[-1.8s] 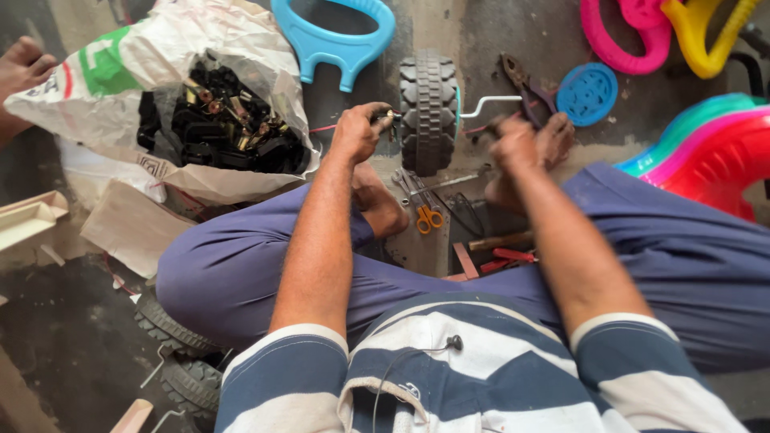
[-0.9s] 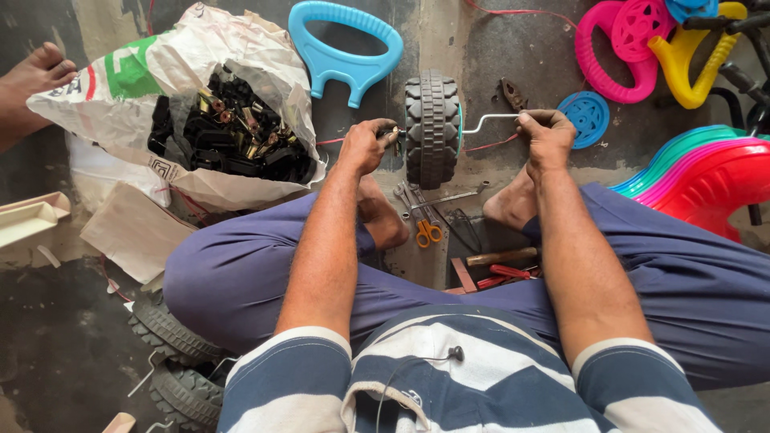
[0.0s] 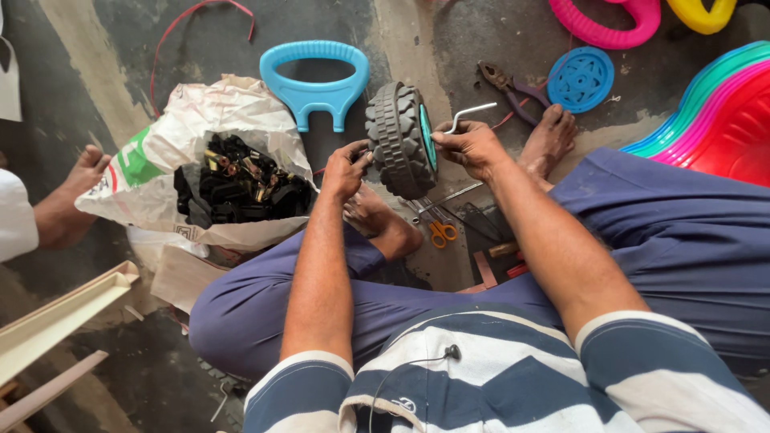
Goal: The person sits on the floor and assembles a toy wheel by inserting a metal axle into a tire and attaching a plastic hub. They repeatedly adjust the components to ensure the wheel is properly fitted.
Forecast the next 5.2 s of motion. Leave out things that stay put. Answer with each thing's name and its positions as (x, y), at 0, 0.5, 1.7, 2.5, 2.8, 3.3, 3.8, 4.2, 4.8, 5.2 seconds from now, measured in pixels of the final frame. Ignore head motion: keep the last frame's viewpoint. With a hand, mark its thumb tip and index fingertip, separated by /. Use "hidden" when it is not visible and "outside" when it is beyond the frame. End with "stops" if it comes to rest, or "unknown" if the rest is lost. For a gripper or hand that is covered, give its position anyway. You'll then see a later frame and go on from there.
black toy wheel with teal hub and bent axle: (402, 141) (403, 140) (372, 145) (377, 144) (377, 143) (376, 144) (372, 139) (354, 139) stops
left hand: (374, 155)/(370, 143) (373, 157)/(369, 145) (360, 136)/(323, 120) (376, 162)/(315, 119) (376, 154)/(315, 119) (376, 164)/(316, 116) (377, 160)/(312, 113) (369, 148)/(299, 126) (363, 153)/(301, 123) (360, 140)/(297, 126)
right hand: (440, 136)/(441, 131) (439, 131)/(441, 131) (393, 141)/(399, 137) (391, 162)/(404, 131) (389, 160)/(403, 135) (388, 166)/(399, 137) (406, 101)/(449, 71) (347, 98)/(342, 79) (344, 95)/(340, 84) (356, 90)/(350, 79)

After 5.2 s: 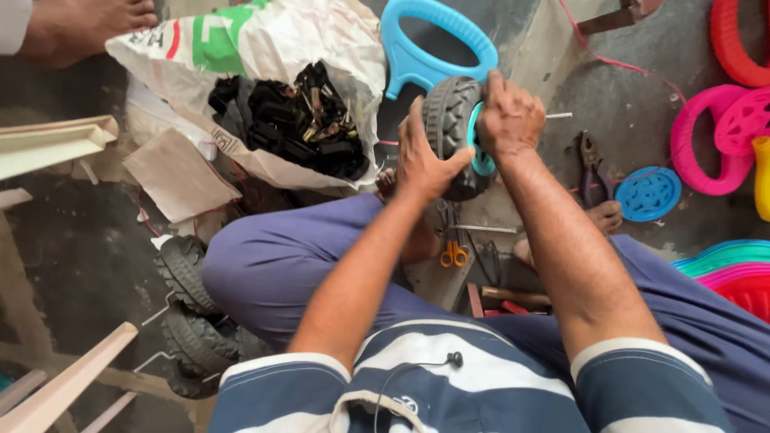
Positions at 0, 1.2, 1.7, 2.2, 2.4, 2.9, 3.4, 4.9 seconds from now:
black toy wheel with teal hub and bent axle: (460, 137) (453, 159) (456, 150) (455, 144) (455, 140) (469, 151) (462, 156) (452, 154)
left hand: (470, 148)/(413, 93) (465, 183)/(415, 126) (464, 171)/(416, 116) (461, 178)/(414, 122) (458, 167)/(413, 115) (469, 163)/(421, 113) (460, 170)/(476, 139) (453, 195)/(472, 124)
right hand: (490, 90)/(491, 74) (467, 117)/(490, 111) (464, 107)/(486, 102) (462, 113)/(488, 108) (459, 109)/(486, 109) (494, 170)/(514, 150) (468, 185)/(489, 150) (490, 179)/(511, 150)

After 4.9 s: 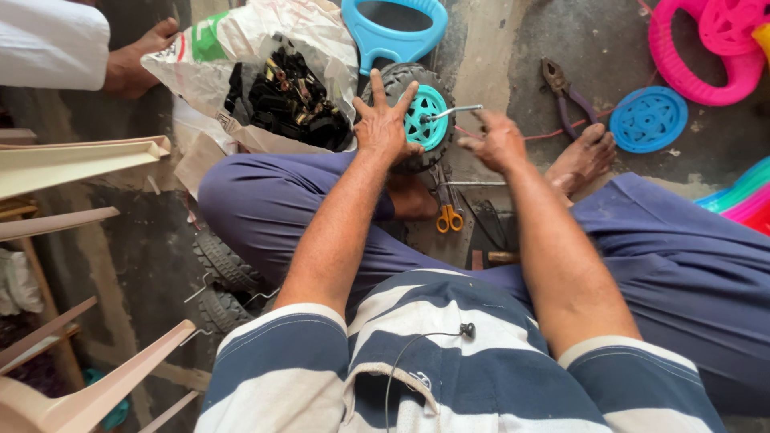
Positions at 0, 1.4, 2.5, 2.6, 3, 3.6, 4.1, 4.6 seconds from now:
small brass bushing bracket: hidden hidden (450, 146) (477, 132) (496, 107) (472, 102) (463, 97) (445, 117)
left hand: (419, 156)/(417, 81) (305, 75)/(295, 72) (449, 156)/(442, 114) (433, 134)/(420, 80) (401, 141)/(369, 58) (398, 146)/(366, 61) (398, 150)/(370, 60) (395, 148)/(384, 59)
right hand: (460, 143)/(475, 113) (503, 162)/(514, 138) (467, 149)/(467, 136) (490, 137)/(493, 128) (509, 107)/(512, 100) (473, 106)/(479, 95) (459, 105)/(463, 84) (441, 121)/(447, 110)

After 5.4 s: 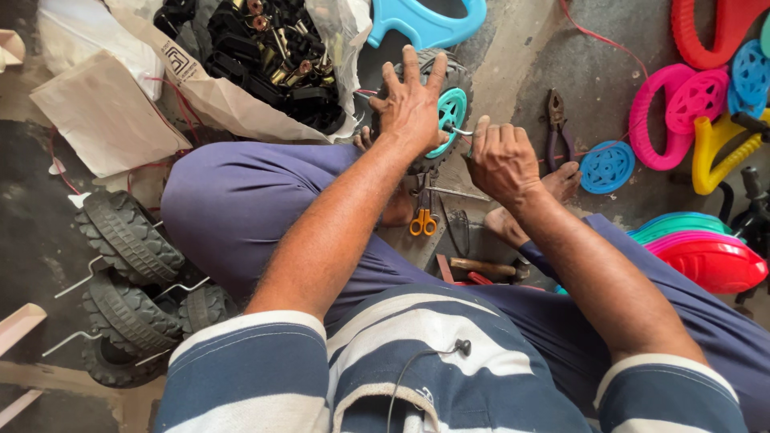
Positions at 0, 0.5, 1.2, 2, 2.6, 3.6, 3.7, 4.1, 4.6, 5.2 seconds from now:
black toy wheel with teal hub and bent axle: (437, 111) (435, 111) (436, 112) (439, 111) (443, 107) (434, 116) (438, 122) (452, 137) (453, 142) (508, 160)
small brass bushing bracket: (480, 126) (481, 122) (476, 138) (480, 133) (476, 126) (447, 145) (447, 154) (482, 165) (488, 164) (553, 192)
left hand: (445, 143)/(443, 53) (443, 134)/(440, 57) (443, 117)/(438, 65) (448, 117)/(445, 61) (451, 113)/(446, 59) (453, 90)/(403, 58) (459, 99)/(411, 65) (397, 116)/(410, 102) (406, 140)/(408, 134) (451, 159)/(465, 152)
right hand: (475, 150)/(487, 116) (469, 138)/(491, 128) (473, 124)/(473, 141) (476, 146)/(468, 131) (465, 147)/(470, 133) (467, 153)/(468, 133) (460, 153)/(468, 148) (470, 173)/(474, 164) (478, 168)/(488, 154) (539, 205)/(551, 183)

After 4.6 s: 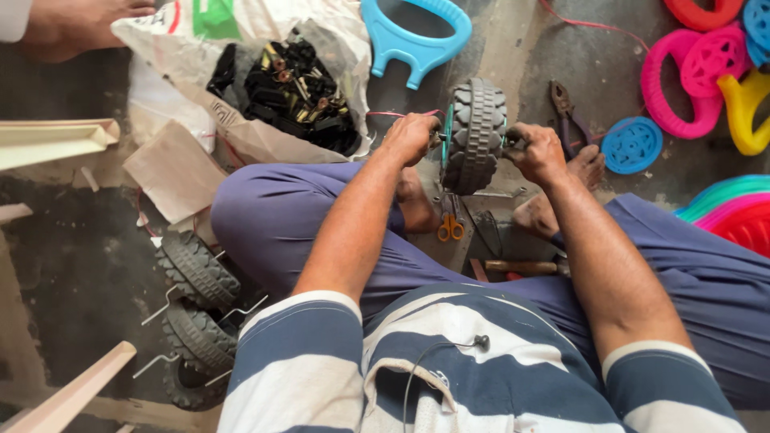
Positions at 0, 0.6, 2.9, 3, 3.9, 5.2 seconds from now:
black toy wheel with teal hub and bent axle: (474, 136) (529, 136) (508, 108) (505, 101) (445, 69) (650, 142)
small brass bushing bracket: (509, 143) (572, 145) hidden hidden hidden hidden
stack of red, pink and teal plastic seats: (731, 216) (731, 216) (731, 216) (731, 216) (698, 251) outside
left hand: (430, 139)/(431, 135) (471, 141)/(482, 132) (483, 120)/(470, 111) (479, 122)/(465, 114) (421, 107)/(399, 100) (304, 212)/(299, 214)
right hand: (500, 148)/(507, 134) (562, 159)/(568, 137) unknown

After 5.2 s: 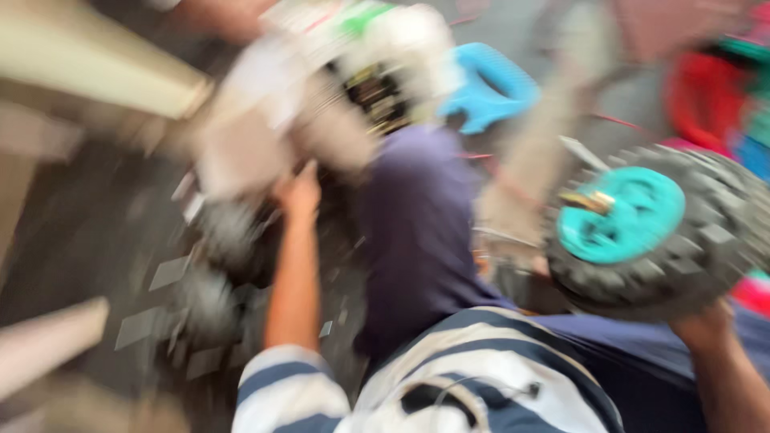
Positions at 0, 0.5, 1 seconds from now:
black toy wheel with teal hub and bent axle: (656, 232) outside outside
black metal tricycle fork: hidden (333, 189) (350, 161)
left hand: (314, 157)/(307, 158) (315, 158)/(322, 173) (336, 153)/(319, 165)
right hand: (667, 269)/(660, 250) outside outside

